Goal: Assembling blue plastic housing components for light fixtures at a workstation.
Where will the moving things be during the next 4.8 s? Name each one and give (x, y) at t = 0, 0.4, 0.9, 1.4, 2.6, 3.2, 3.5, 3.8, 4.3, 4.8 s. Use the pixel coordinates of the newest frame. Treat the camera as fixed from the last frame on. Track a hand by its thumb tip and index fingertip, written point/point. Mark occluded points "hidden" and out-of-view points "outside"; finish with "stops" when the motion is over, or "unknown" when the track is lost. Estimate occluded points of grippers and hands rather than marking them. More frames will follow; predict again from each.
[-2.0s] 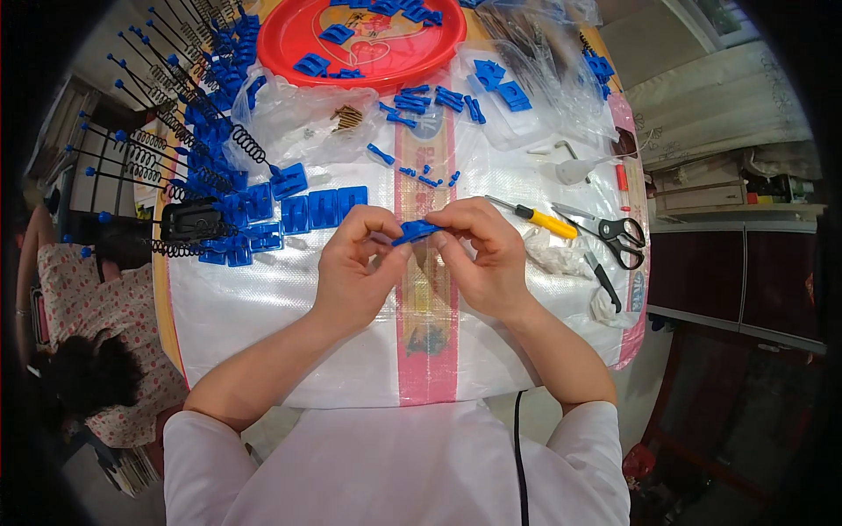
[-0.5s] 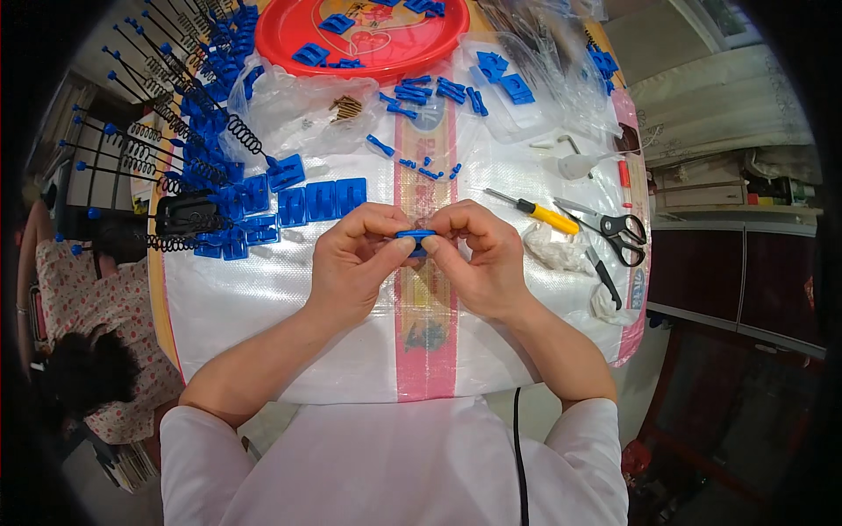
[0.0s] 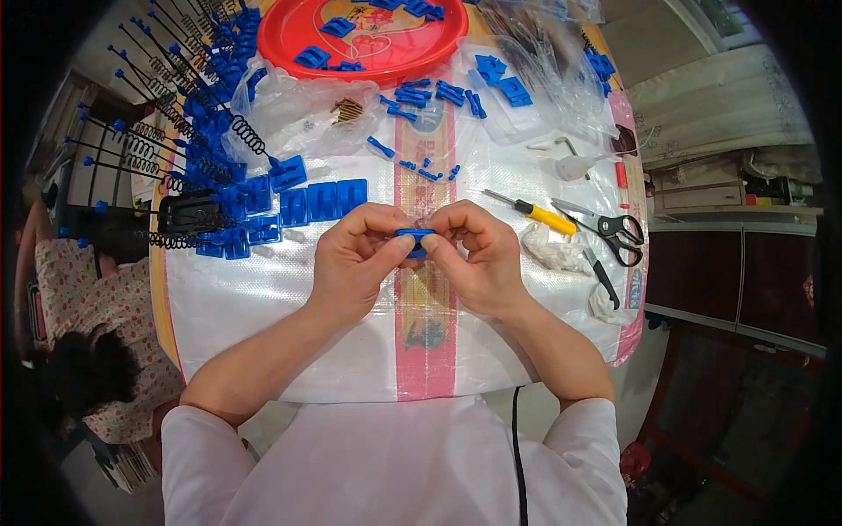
blue plastic housing plate: (416, 239) (416, 239) (414, 223) (418, 224) (417, 241) (416, 243) (419, 232) (412, 232) (419, 223) (418, 222)
left hand: (407, 240)/(406, 225) (406, 239)/(405, 221) (401, 233)/(396, 210) (402, 233)/(397, 202) (402, 238)/(399, 224) (402, 238)/(397, 227) (405, 236)/(400, 213) (399, 240)/(400, 210) (407, 243)/(397, 214) (399, 236)/(394, 225)
right hand: (428, 243)/(429, 230) (427, 242)/(426, 230) (434, 231)/(435, 217) (433, 225)/(439, 214) (433, 230)/(433, 225) (429, 231)/(431, 228) (438, 220)/(435, 220) (434, 227)/(433, 214) (440, 228)/(442, 212) (437, 230)/(444, 219)

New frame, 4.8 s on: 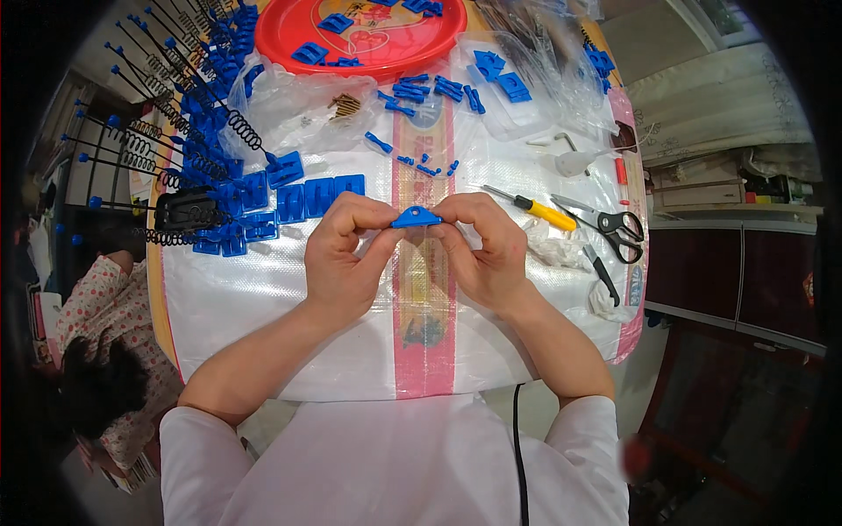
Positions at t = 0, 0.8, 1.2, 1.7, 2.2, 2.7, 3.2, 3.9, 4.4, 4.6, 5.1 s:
left hand: (397, 232)/(392, 221) (397, 216)/(391, 206) (397, 217)/(392, 209) (404, 217)/(399, 210) (397, 215)/(394, 205) (397, 217)/(391, 207) (401, 223)/(393, 210) (398, 214)/(395, 217) stops
right hand: (436, 226)/(442, 214) (431, 214)/(437, 205) (432, 214)/(438, 209) (437, 216)/(443, 210) (433, 213)/(440, 207) (428, 215)/(437, 209) (430, 220)/(438, 217) (441, 203)/(438, 217) (435, 215)/(435, 218) (433, 217)/(436, 219) (443, 202)/(436, 219)

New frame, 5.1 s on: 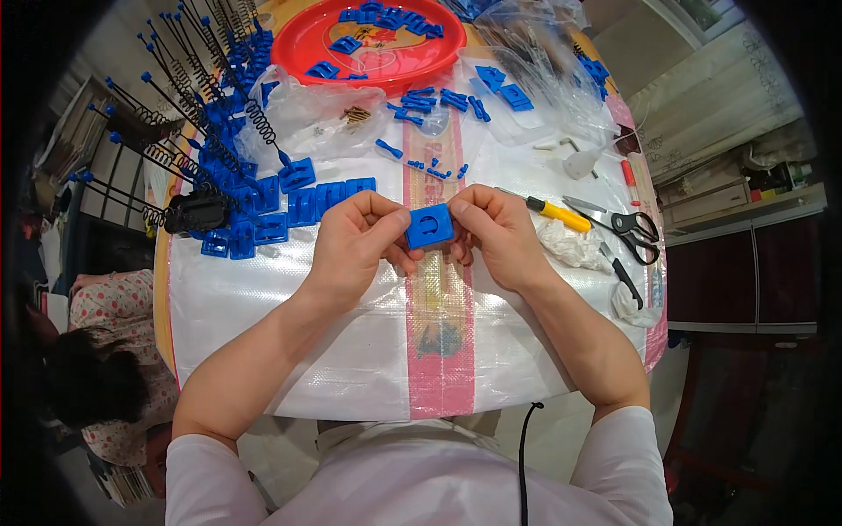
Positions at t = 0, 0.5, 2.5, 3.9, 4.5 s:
left hand: (405, 210)/(408, 218) (392, 200)/(402, 211) (412, 226)/(406, 218) stops
right hand: (455, 201)/(449, 221) (451, 207)/(450, 222) (444, 227)/(454, 221) stops

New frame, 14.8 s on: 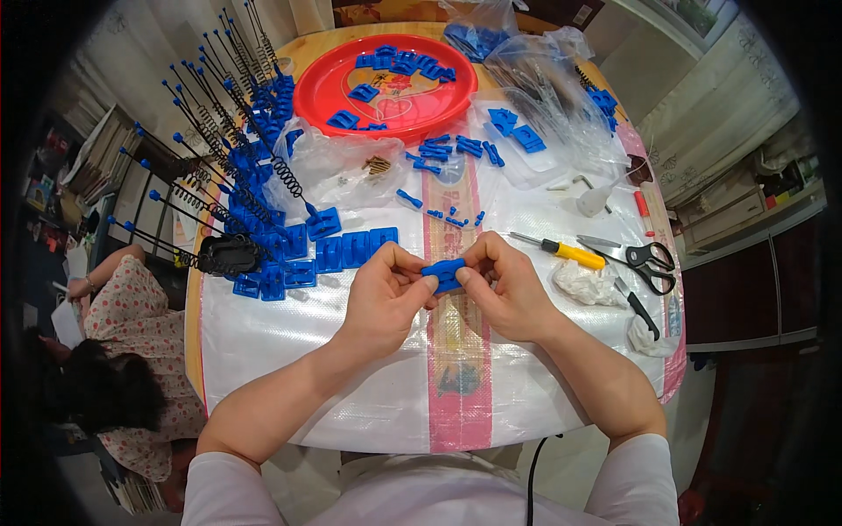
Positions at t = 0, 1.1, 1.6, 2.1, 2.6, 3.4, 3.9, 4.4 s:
left hand: (434, 278)/(425, 266) (433, 279)/(424, 266) (434, 278)/(425, 266) (433, 277)/(425, 263) (444, 287)/(445, 260) (436, 278)/(440, 258) (436, 280)/(442, 261) (438, 282)/(442, 267)
right hand: (461, 275)/(470, 268) (462, 275)/(471, 268) (462, 275)/(471, 268) (462, 270)/(466, 264) (469, 260)/(460, 252) (459, 277)/(465, 270) (458, 279)/(456, 257) (462, 280)/(457, 264)

